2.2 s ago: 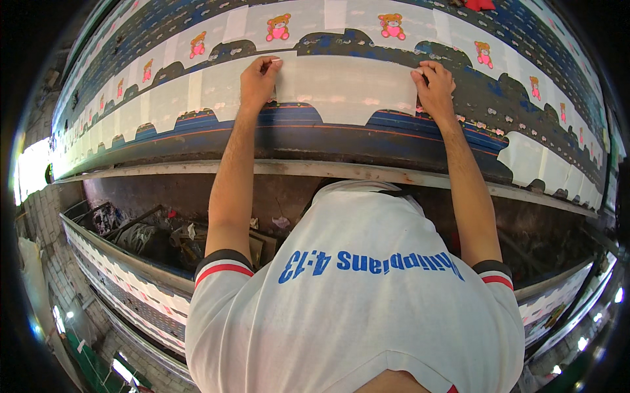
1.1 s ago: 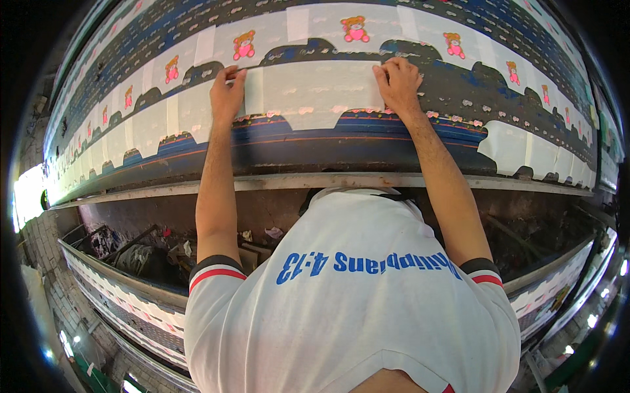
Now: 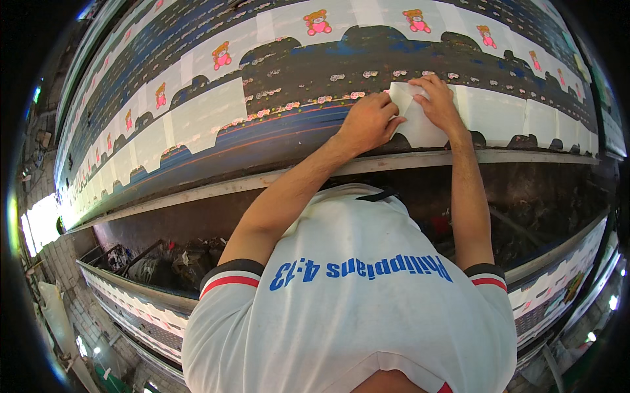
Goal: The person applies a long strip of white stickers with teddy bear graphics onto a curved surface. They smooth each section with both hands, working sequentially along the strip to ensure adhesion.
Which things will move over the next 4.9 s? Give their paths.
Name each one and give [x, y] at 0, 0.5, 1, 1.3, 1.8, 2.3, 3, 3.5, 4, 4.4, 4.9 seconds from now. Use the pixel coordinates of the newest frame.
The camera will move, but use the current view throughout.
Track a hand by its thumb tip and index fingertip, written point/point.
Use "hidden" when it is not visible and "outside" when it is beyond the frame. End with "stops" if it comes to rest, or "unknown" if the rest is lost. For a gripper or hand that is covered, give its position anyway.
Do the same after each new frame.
white fabric cutout: [425, 116] [409, 115] [297, 102] [286, 92] [285, 92] [286, 90] stops
white fabric cutout: [494, 116] [494, 116] [494, 116] [494, 116] [494, 116] [494, 116] [490, 118] [488, 125] [402, 92] [391, 78] [390, 77]
left hand: [398, 120]/[391, 111] [365, 98]/[359, 98] [229, 100]/[228, 101] [228, 97]/[228, 99] [232, 96]/[231, 98] [227, 93]/[219, 90] [423, 82]/[409, 54] [455, 113]/[448, 100] [334, 64]/[327, 65] [325, 57]/[315, 62] [329, 55]/[318, 62]
right hand: [417, 97]/[411, 82] [418, 100]/[415, 86] [356, 73]/[359, 68] [343, 60]/[356, 59] [345, 61]/[359, 57] [340, 62]/[352, 58] [466, 94]/[466, 91] [478, 104]/[475, 97] [449, 76]/[446, 72] [442, 60]/[441, 55] [442, 59]/[442, 56]

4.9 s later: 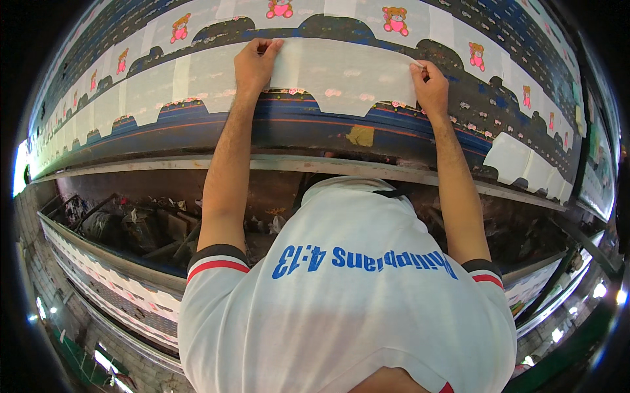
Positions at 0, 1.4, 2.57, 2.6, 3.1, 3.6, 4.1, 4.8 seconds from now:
white fabric cutout: [345, 74] [326, 71] stops
white fabric cutout: [507, 157] [515, 162] [450, 104] [449, 103] [452, 101] [461, 105] stops
left hand: [281, 41]/[271, 46] [500, 144]/[501, 120] [386, 55]/[375, 53] [386, 54]/[375, 51] [386, 52]/[374, 48] [458, 93]/[440, 62] [522, 151]/[525, 139] [505, 120]/[505, 116]
right hand: [411, 65]/[414, 62] [497, 132]/[498, 130] [485, 102]/[480, 96] [485, 101]/[480, 95] [484, 99]/[479, 92] [514, 125]/[512, 119] [527, 150]/[528, 146] [531, 147]/[530, 142]

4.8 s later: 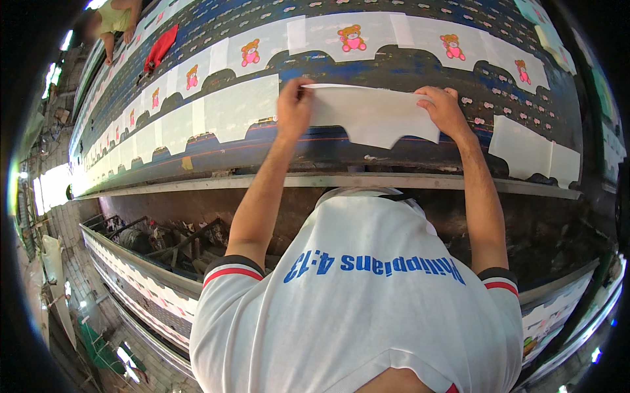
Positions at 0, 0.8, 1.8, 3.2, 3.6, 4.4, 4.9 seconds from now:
white fabric cutout: [372, 113] [320, 96] [327, 93] [315, 96] stops
white fabric cutout: [522, 147] [522, 147] [519, 145] [525, 152] [468, 121] [440, 95] [454, 99]
left hand: [311, 89]/[312, 85] [264, 84]/[264, 86] [367, 98]/[344, 66] [489, 124]/[490, 115] [398, 86]/[393, 81] [368, 73]/[359, 76] [390, 82]/[367, 57]
right hand: [418, 102]/[416, 95] [385, 73]/[389, 74] [506, 113]/[512, 103] [497, 121]/[497, 118] [483, 115]/[479, 114] [474, 98]/[471, 87] [473, 97]/[470, 86]

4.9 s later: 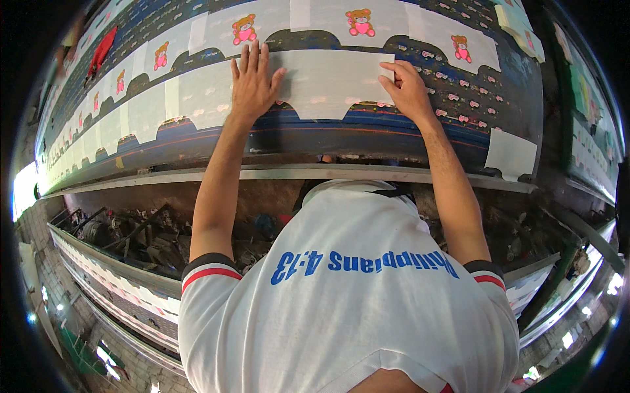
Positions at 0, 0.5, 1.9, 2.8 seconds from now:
white fabric cutout: [325, 84] [403, 90] [378, 81] [378, 81]
white fabric cutout: [512, 154] [519, 158] [441, 98] [443, 95]
left hand: [282, 69]/[261, 46] [422, 102]/[409, 65] [367, 62]/[355, 62] [458, 114]/[444, 74]
right hand: [385, 78]/[384, 66] [489, 122]/[490, 115] [471, 100]/[469, 86] [475, 100]/[476, 87]

